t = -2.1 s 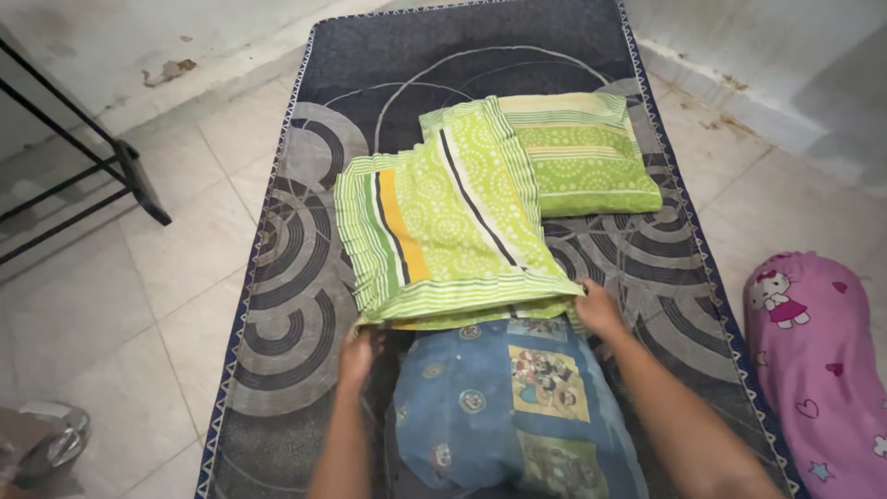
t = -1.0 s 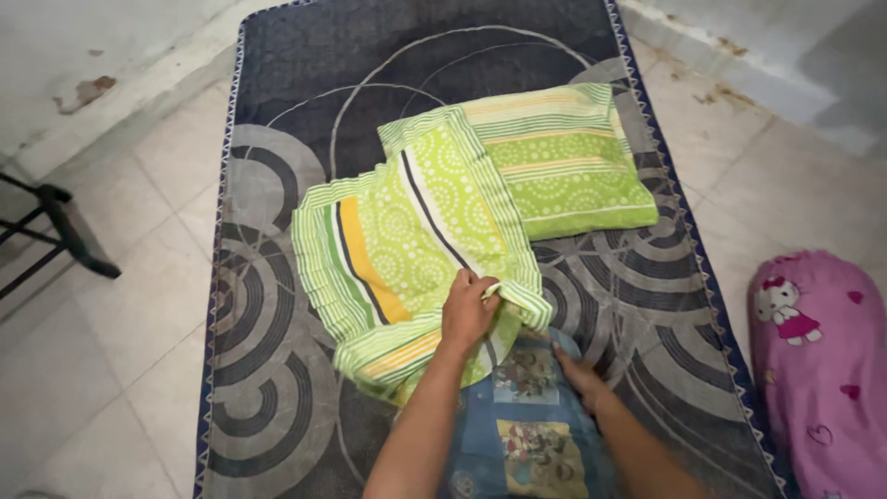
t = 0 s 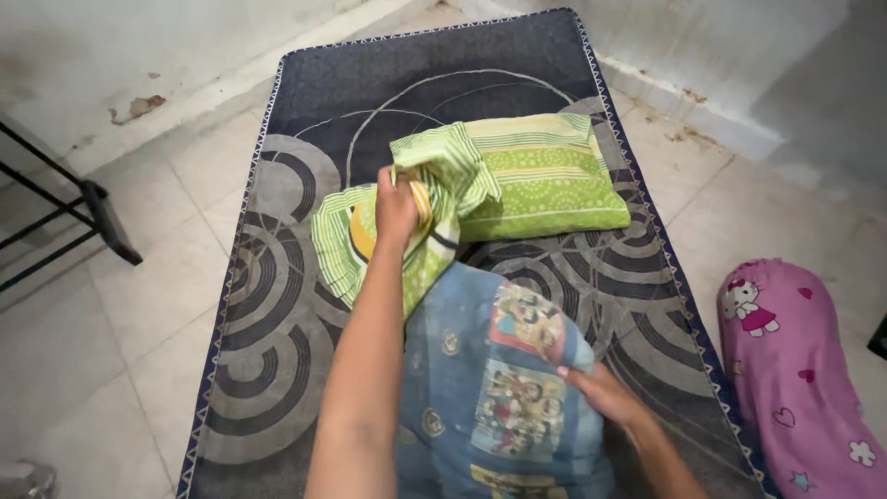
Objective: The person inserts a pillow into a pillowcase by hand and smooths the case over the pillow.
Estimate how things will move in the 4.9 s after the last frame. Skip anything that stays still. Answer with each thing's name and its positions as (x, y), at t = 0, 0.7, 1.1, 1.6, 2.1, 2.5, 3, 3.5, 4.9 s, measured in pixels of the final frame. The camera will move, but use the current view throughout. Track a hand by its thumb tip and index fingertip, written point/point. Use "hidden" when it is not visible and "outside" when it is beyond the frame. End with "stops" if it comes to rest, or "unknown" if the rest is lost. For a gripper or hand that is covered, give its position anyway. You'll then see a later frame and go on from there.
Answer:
blue cartoon-print pillow: (492, 388) (486, 405) (496, 385) (510, 382) (500, 418) (501, 443) (503, 433) (514, 449) (519, 406)
green ruffled pillowcase with orange stripe: (413, 215) (404, 221) (402, 206) (408, 207) (425, 233) (445, 260) (449, 258) (451, 264) (440, 247)
left hand: (402, 173)/(401, 168) (433, 231)/(438, 211) (425, 217)/(425, 199) (437, 219)/(439, 196) (533, 302)/(527, 293) (541, 376)/(557, 365) (439, 323)/(444, 312) (429, 367)/(438, 352) (438, 333)/(433, 326)
right hand: (562, 372)/(553, 356) (554, 394)/(550, 367) (581, 390)/(578, 365) (591, 386)/(587, 360) (516, 350)/(533, 318) (527, 351)/(536, 326) (550, 352)/(554, 330) (582, 345)/(590, 337) (558, 326)/(564, 327)

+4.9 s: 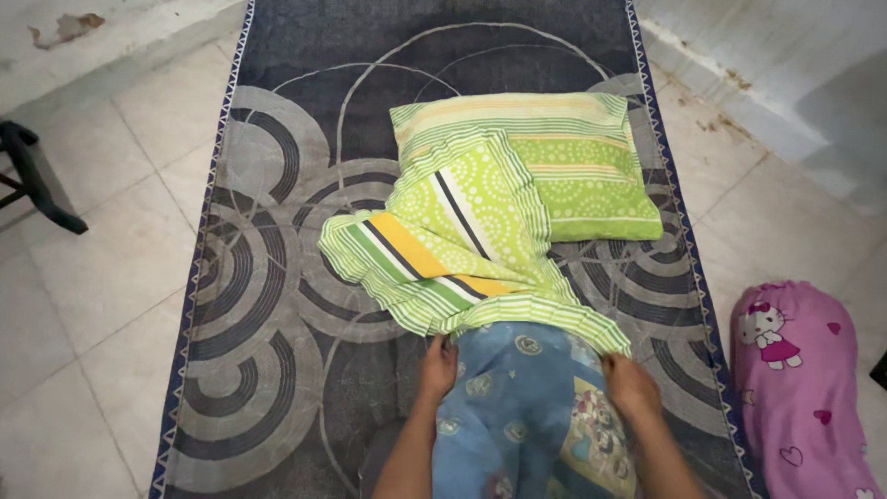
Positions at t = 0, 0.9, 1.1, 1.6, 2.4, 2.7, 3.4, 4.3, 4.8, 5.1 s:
blue cartoon-print pillow: (527, 416) (530, 454) (528, 483) outside outside outside outside outside outside outside
green ruffled pillowcase with orange stripe: (464, 247) (468, 266) (475, 285) (418, 360) (384, 356) (384, 373) (386, 359) (460, 395) (441, 336) (443, 353)
left hand: (454, 347)/(447, 336) (477, 403)/(475, 393) (478, 412)/(471, 406) outside (465, 423)/(468, 415) (451, 454)/(453, 444) (506, 410)/(503, 405) outside (380, 455)/(380, 422) (393, 437)/(394, 416)
right hand: (601, 363)/(606, 362) (509, 369)/(512, 335) (514, 382)/(519, 351) (439, 426)/(438, 400) (485, 484)/(472, 468) (515, 413)/(515, 405) (481, 436)/(476, 411) (489, 393)/(488, 374) (514, 405)/(513, 380) (531, 484)/(531, 459)

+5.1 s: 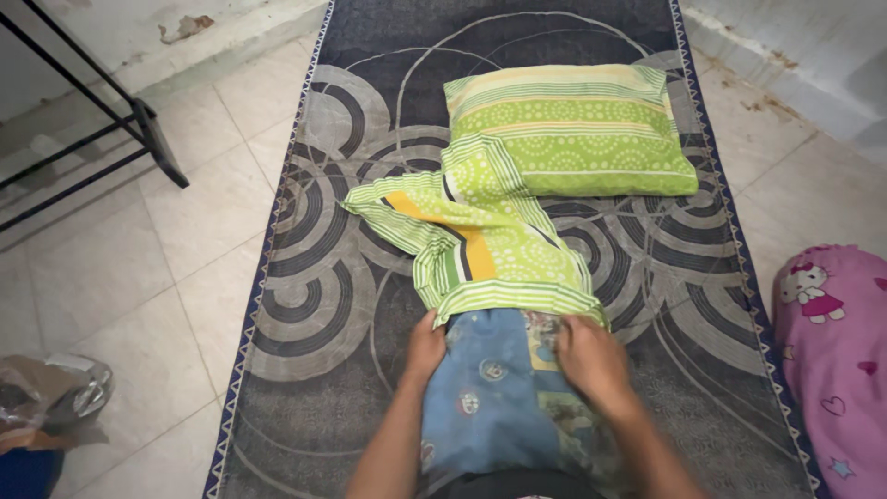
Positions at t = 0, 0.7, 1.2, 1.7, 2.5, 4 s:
blue cartoon-print pillow: (506, 388) (557, 371) (559, 389) (561, 399) (513, 396) (504, 239)
green ruffled pillowcase with orange stripe: (485, 243) (489, 242) (472, 263) (490, 253) (500, 259) (434, 324)
left hand: (441, 322)/(442, 308) (467, 327)/(467, 323) (460, 376)/(462, 363) (577, 314)/(576, 289) (571, 364)/(581, 356) (416, 245)/(416, 245)
right hand: (556, 332)/(556, 319) (487, 348)/(490, 314) (479, 339)/(482, 316) (589, 334)/(587, 337) (536, 324)/(530, 317) (584, 255)/(577, 247)

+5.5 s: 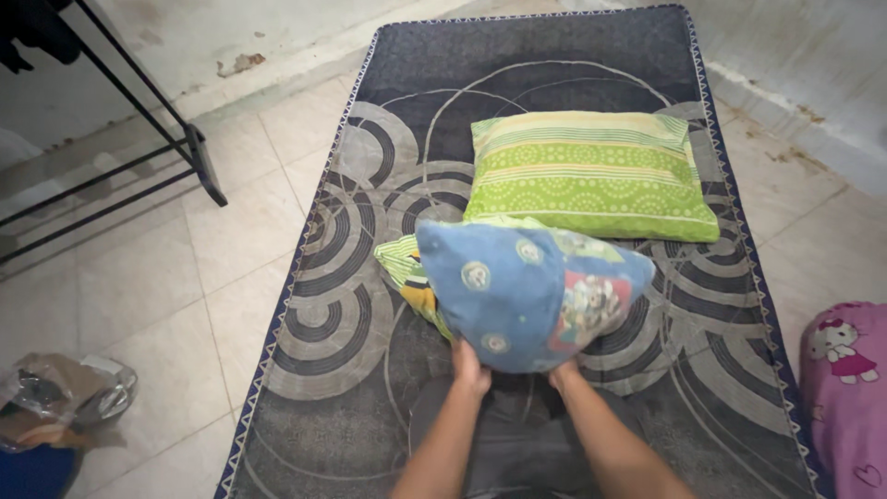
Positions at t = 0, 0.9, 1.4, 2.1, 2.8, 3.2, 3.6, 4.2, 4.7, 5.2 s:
blue cartoon-print pillow: (527, 294) (526, 296) (526, 223) (516, 243) (535, 424) (620, 387) (589, 386) hidden hidden hidden
green ruffled pillowcase with orange stripe: (423, 277) (498, 223) (520, 316) (500, 330) (495, 304) (509, 306) (487, 291) (469, 251) (461, 255) (455, 267)
left hand: (465, 324)/(472, 316) (421, 277)/(415, 268) (420, 232)/(417, 222) (434, 251)/(430, 243) (464, 334)/(479, 336) (469, 335)/(461, 320) (457, 332)/(442, 319) (422, 237)/(397, 235) (406, 265)/(387, 271) (412, 294)/(411, 287)
right hand: (542, 324)/(534, 316) (586, 335)/(590, 324) (644, 246)/(638, 246) (623, 250)/(611, 243) (562, 329)/(553, 332) (564, 282)/(563, 269) (562, 314)/(557, 311) (496, 207)/(510, 211) (494, 217)/(514, 230) (497, 234)/(508, 256)

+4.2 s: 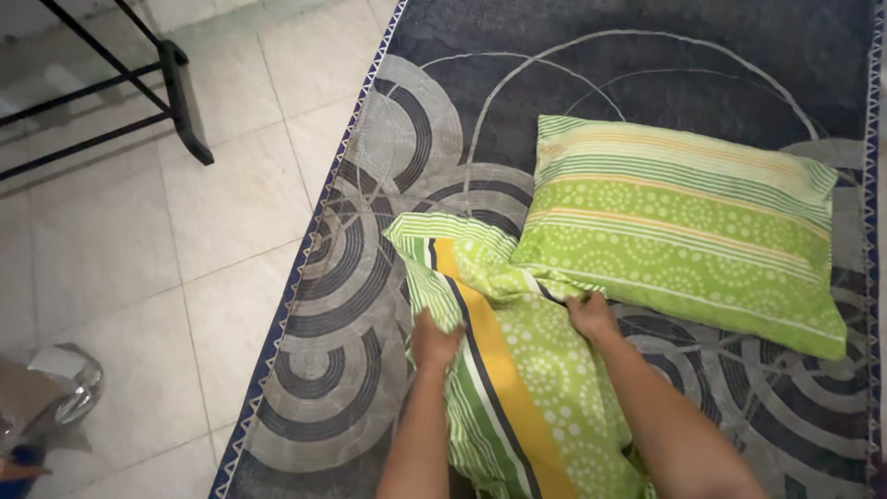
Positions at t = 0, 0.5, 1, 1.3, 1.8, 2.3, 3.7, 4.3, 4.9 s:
green ruffled pillowcase with orange stripe: (520, 353) (507, 349) (496, 362) (497, 356) (501, 380) (508, 373) (485, 311) (480, 333) (482, 359)
left hand: (460, 324)/(425, 308) (433, 348)/(405, 341) (439, 409)/(436, 377) (434, 392)/(418, 345) (439, 340)/(431, 320) (420, 307)/(407, 316) (369, 295)/(375, 304) (379, 318)/(377, 323) (395, 359)/(392, 376)
right hand: (566, 295)/(582, 294) (562, 313)/(580, 317) (558, 325)/(566, 348) (567, 377)/(575, 379) (541, 328)/(545, 326) (537, 294)/(537, 297) (450, 317)/(459, 292) (410, 333)/(413, 324) (401, 391)/(406, 391)

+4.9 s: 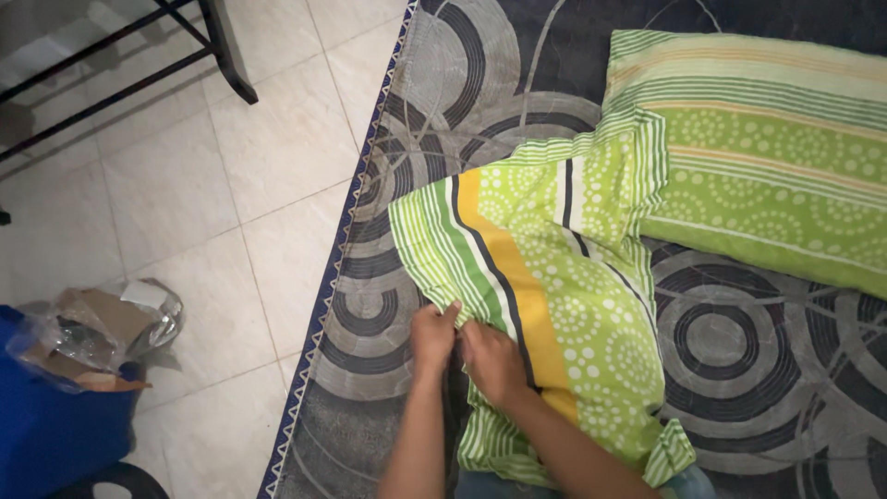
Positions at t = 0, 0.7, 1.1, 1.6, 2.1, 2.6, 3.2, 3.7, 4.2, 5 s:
blue cartoon-print pillow: (534, 489) outside outside outside outside outside outside outside outside outside
green ruffled pillowcase with orange stripe: (552, 305) (560, 324) (550, 319) (549, 328) (555, 322) (553, 325) (558, 326) (554, 318) (564, 326) (564, 321)
left hand: (457, 303)/(454, 320) (444, 319)/(444, 324) (443, 316)/(441, 320) (432, 316)/(436, 322) (449, 323)/(456, 324) (440, 322)/(442, 318) (449, 328)/(456, 329) (452, 312)/(457, 318) (448, 314)/(450, 311) (462, 330)/(464, 327)
right hand: (466, 337)/(471, 337) (467, 354)/(461, 320) (467, 374)/(459, 336) (469, 387)/(461, 346) (464, 366)/(463, 356) (473, 387)/(469, 377) (464, 356)/(462, 306) (473, 352)/(468, 310) (491, 376)/(477, 342) (476, 363)/(475, 344)

